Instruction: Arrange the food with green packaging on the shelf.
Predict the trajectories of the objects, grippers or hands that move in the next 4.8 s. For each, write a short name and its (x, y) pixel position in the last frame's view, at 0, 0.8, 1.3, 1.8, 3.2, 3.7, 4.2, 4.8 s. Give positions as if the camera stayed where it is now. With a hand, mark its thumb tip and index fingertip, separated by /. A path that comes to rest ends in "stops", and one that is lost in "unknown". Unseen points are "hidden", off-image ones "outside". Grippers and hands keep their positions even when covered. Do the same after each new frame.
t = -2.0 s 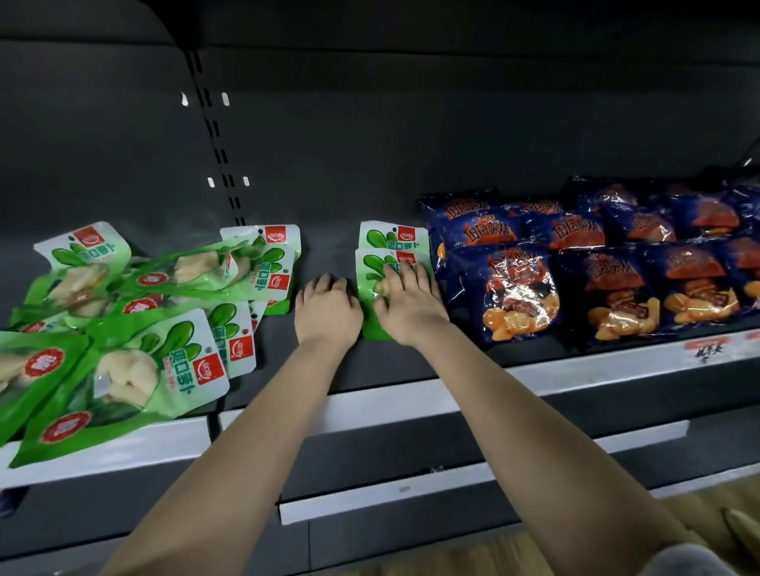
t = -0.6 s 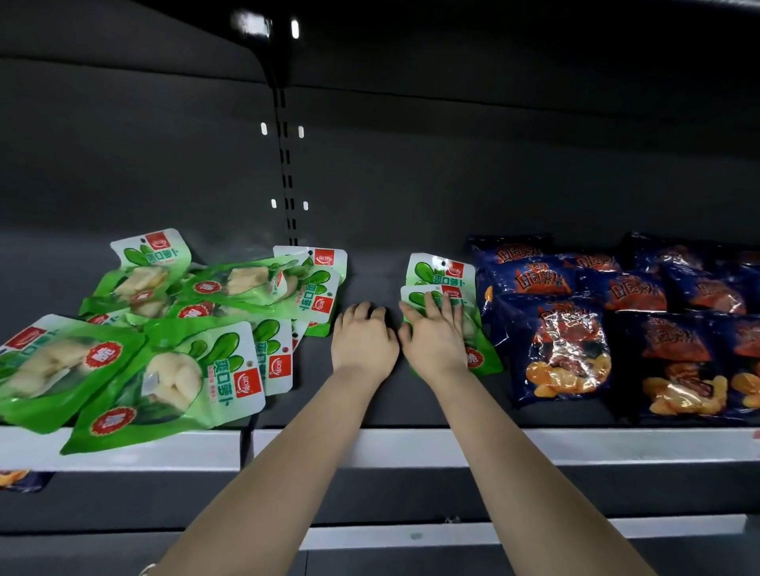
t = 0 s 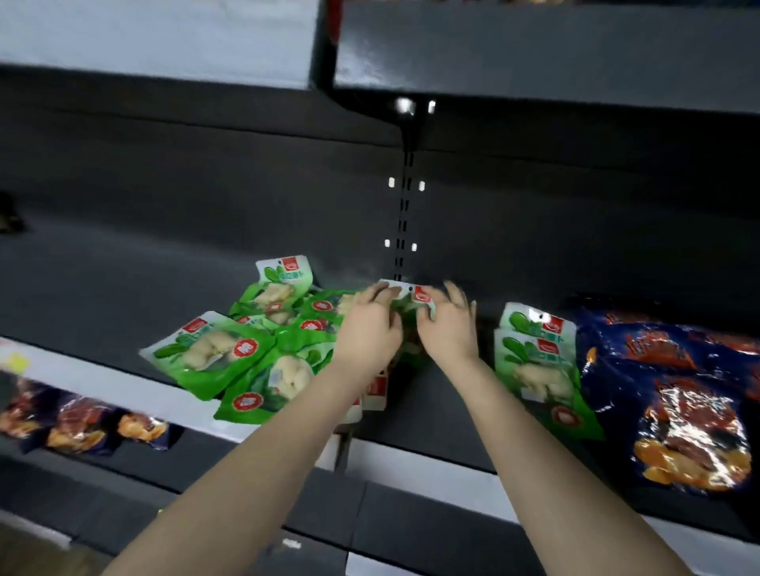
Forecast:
green pickled radish pouch: (347, 305) (345, 304) (346, 327) (364, 334) (550, 418) (543, 414) stops
left hand: (386, 311)/(394, 286) (276, 341)/(273, 320) (276, 341)/(273, 320) (347, 362)/(349, 341) (493, 357)/(506, 356) (461, 370)/(459, 351) stops
right hand: (425, 306)/(423, 285) (337, 308)/(337, 303) (350, 349)/(346, 348) (392, 354)/(413, 322) (506, 413)/(540, 365) (495, 397)/(527, 363) (496, 392)/(531, 363) (492, 384)/(512, 358)

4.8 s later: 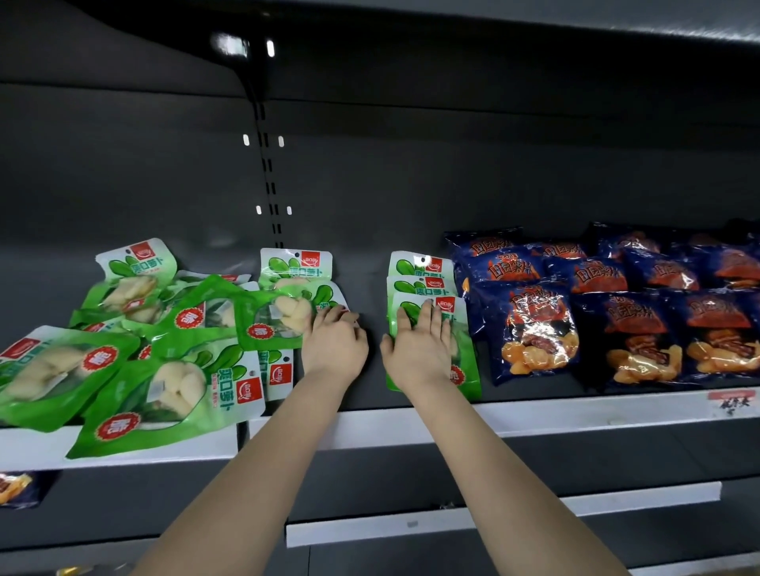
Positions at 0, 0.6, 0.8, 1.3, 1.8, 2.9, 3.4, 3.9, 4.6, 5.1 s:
green pickled radish pouch: (290, 315) (290, 315) (290, 315) (290, 315) (290, 315) (290, 315) (286, 326) (298, 288) (306, 280) (341, 308)
left hand: (352, 322)/(353, 305) (351, 322)/(354, 309) (351, 323)/(354, 312) (351, 326)/(352, 309) (344, 315)/(346, 300) (154, 343)/(149, 320) (152, 338)/(153, 323) (233, 275)/(233, 267) (324, 275)/(317, 274) (301, 343)/(357, 319)
right hand: (387, 330)/(402, 302) (400, 334)/(395, 320) (397, 330)/(394, 313) (377, 329)/(384, 308) (375, 310)/(375, 296) (206, 328)/(215, 281) (257, 317)/(280, 288) (329, 258)/(339, 249) (356, 311)/(334, 310) (343, 278)/(360, 266)

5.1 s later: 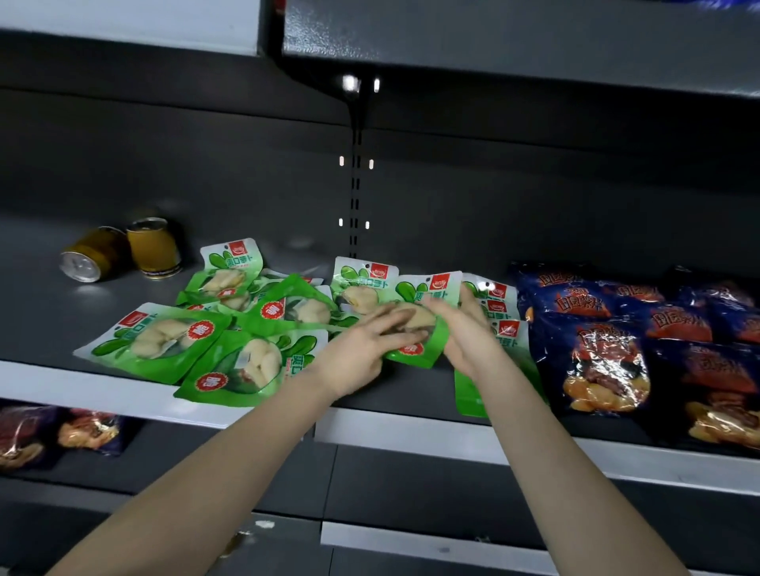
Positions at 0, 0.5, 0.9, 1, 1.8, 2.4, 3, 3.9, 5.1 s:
green pickled radish pouch: (418, 317) (410, 341) (414, 334) (411, 331) (408, 310) (412, 309) (415, 304) (421, 308) (407, 306)
left hand: (368, 346)/(421, 331) (395, 339)/(375, 288) (389, 328)/(391, 283) (382, 322)/(385, 290) (368, 316)/(363, 301) (366, 316)/(364, 299) (365, 318)/(364, 300) (369, 321)/(367, 305) (229, 324)/(236, 299)
right hand: (415, 291)/(428, 282) (424, 339)/(441, 283) (379, 364)/(399, 323) (376, 358)/(394, 321) (379, 321)/(390, 295) (381, 317)/(400, 305) (378, 316)/(384, 297) (380, 320)/(383, 301) (243, 321)/(252, 290)

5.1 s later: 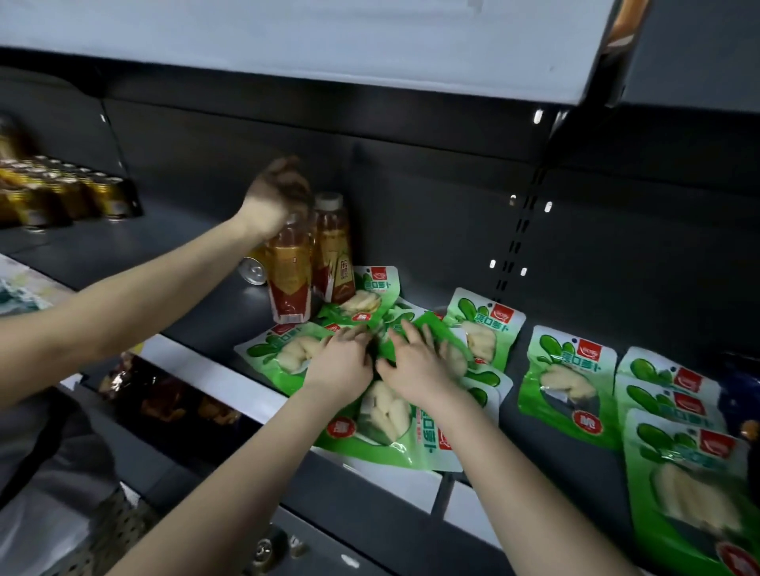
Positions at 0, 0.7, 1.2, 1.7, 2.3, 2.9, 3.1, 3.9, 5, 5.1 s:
green pickled radish pouch: (362, 300) (362, 300) (362, 300) (361, 298) (409, 282) (535, 366) (570, 391) (569, 415) (565, 420) (567, 426)
left hand: (365, 353)/(372, 327) (367, 353)/(371, 327) (355, 336)/(365, 316) (355, 330)/(355, 316) (369, 301)/(369, 280) (503, 343)/(504, 314) (537, 367)/(544, 342) (518, 376)/(518, 358) (516, 372)/(524, 350) (517, 373)/(523, 351)
right hand: (379, 353)/(389, 321) (383, 352)/(398, 335) (384, 322)/(397, 302) (386, 308)/(375, 295) (440, 303)/(426, 279) (559, 388)/(554, 360) (600, 413)/(610, 372) (524, 410)/(555, 379) (523, 411)/(557, 383) (520, 412)/(557, 391)

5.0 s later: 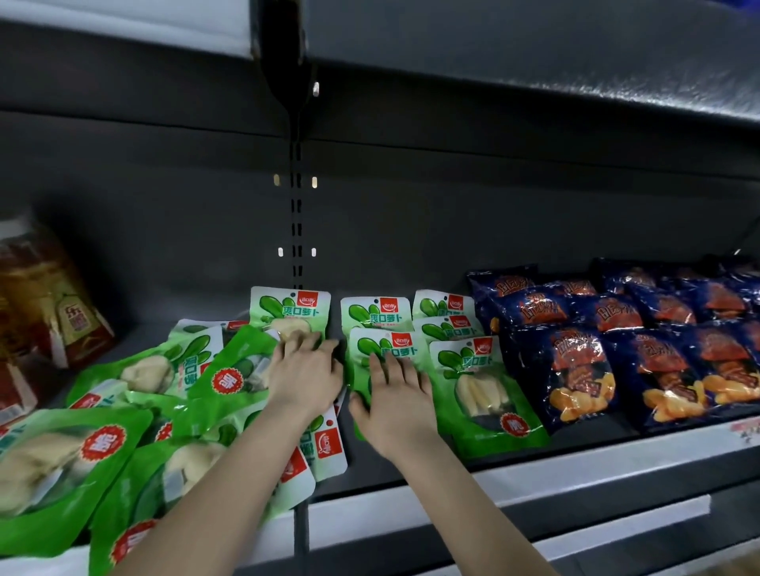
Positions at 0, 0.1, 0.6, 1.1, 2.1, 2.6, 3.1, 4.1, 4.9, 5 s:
green pickled radish pouch: (388, 380) (391, 383) (387, 380) (383, 367) (348, 363) stops
green pickled radish pouch: (192, 475) (192, 475) (192, 475) (192, 475) (192, 475) (192, 475) (192, 475) (248, 336) (269, 414) (282, 414)
left hand: (337, 354)/(339, 329) (339, 354)/(338, 329) (338, 355)/(337, 329) (336, 357)/(337, 333) (208, 341)/(221, 316) (160, 388)/(170, 358) (146, 373)/(154, 363) (171, 313)/(167, 297) (262, 364)/(267, 352) (280, 358)/(284, 338)
right hand: (353, 389)/(373, 348) (351, 391)/(376, 355) (362, 398)/(372, 385) (370, 356)/(370, 327) (249, 350)/(254, 322) (186, 377)/(202, 347) (178, 355)/(186, 327) (256, 312)/(276, 301) (245, 376)/(261, 360) (266, 373)/(274, 369)

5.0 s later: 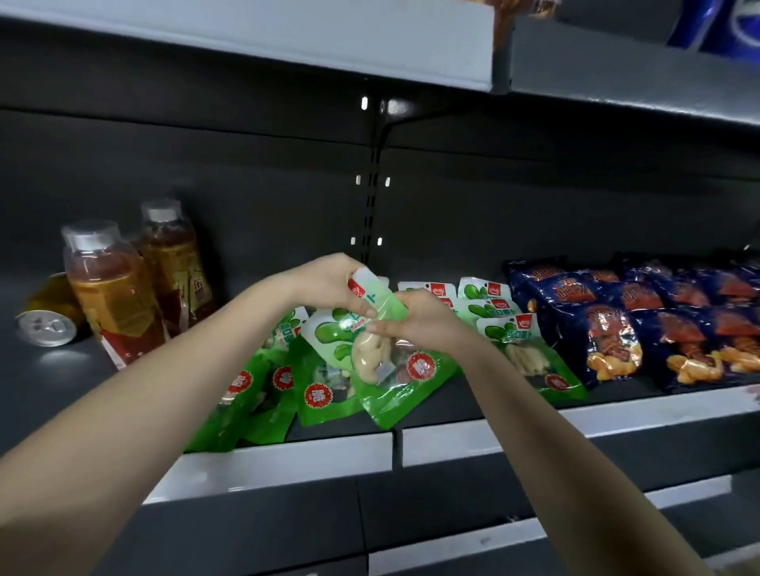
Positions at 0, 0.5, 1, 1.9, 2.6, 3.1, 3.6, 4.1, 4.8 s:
green pickled radish pouch: (386, 353) (448, 352) (459, 359) (459, 366) (464, 364) (465, 359) stops
green pickled radish pouch: (359, 298) (359, 298) (359, 298) (359, 298) (359, 298) (359, 298) (359, 298) (354, 305) (369, 273)
left hand: (375, 315)/(375, 302) (404, 306)/(399, 282) (415, 325)/(409, 308) (397, 330)/(398, 306) (399, 325)/(400, 307) (397, 322)/(402, 304) (326, 304)/(338, 282) (271, 324)/(272, 309) (304, 304)/(307, 289)
right hand: (366, 326)/(372, 323) (455, 332)/(461, 332) (474, 338)/(484, 306) (420, 349)/(423, 317) (416, 340)/(425, 315) (420, 326)/(418, 322) (366, 333)/(368, 309) (327, 330)/(353, 305) (411, 286)/(399, 251)

